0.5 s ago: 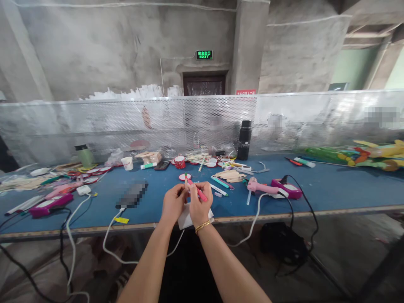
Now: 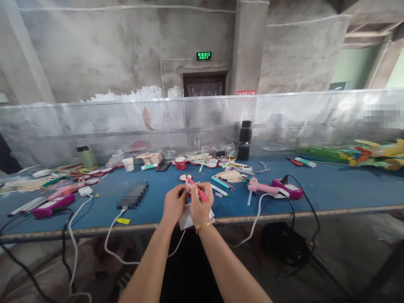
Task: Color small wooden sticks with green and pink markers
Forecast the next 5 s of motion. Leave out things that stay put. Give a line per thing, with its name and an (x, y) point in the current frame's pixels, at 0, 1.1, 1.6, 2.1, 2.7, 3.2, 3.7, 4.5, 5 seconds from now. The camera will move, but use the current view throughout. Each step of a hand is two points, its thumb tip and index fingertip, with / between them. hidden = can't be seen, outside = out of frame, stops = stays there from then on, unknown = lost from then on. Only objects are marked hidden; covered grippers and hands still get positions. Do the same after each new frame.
right hand: (195, 185)/(195, 188) (195, 185)/(194, 188) (195, 185)/(195, 188) (195, 185)/(195, 188) (194, 185)/(193, 189) (194, 185)/(194, 188) (196, 185)/(195, 188) (191, 184)/(194, 181) (201, 182)/(197, 180)

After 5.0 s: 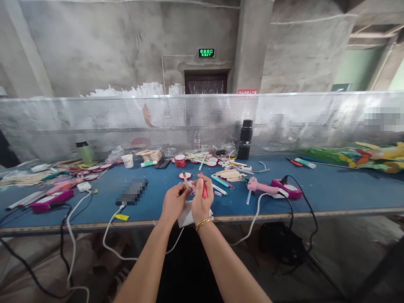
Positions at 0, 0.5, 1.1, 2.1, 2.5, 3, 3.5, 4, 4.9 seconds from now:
left hand: (191, 187)/(188, 196) (190, 187)/(186, 198) (190, 189)/(189, 196) (190, 190)/(195, 190) (189, 192)/(194, 192) (190, 191)/(194, 192) (190, 190)/(194, 192) (189, 186)/(187, 195) (189, 187)/(187, 197)
right hand: (201, 180)/(197, 178) (195, 184)/(193, 188) (192, 182)/(192, 179) (191, 184)/(193, 179) (191, 183)/(192, 179) (191, 184)/(193, 179) (192, 183)/(193, 179) (200, 180)/(195, 178) (196, 182)/(196, 185)

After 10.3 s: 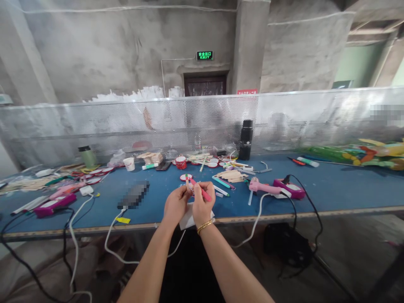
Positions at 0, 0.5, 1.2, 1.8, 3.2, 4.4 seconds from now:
right hand: (197, 184)/(197, 188) (196, 186)/(195, 189) (195, 184)/(194, 188) (195, 184)/(194, 187) (196, 185)/(196, 188) (189, 183)/(191, 180)

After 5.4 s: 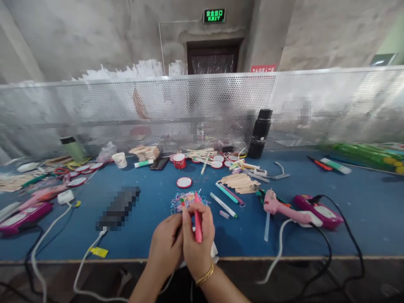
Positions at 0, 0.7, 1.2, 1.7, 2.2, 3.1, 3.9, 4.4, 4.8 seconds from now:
pink marker: (198, 221) (200, 214) (199, 215) (200, 214) (208, 218) (200, 218) (193, 218) (195, 223) (194, 222)
small wooden stick with colored tip: (184, 206) (186, 202) (186, 202) (187, 203) (184, 203) (173, 212) (177, 207) stops
right hand: (188, 212)/(189, 210) (189, 209)/(193, 205) (188, 208)/(192, 204) (189, 208)/(193, 204) (205, 209)/(197, 201) (196, 210)/(197, 210) (188, 208)/(189, 214) (189, 213)/(189, 219) (188, 212)/(188, 219)

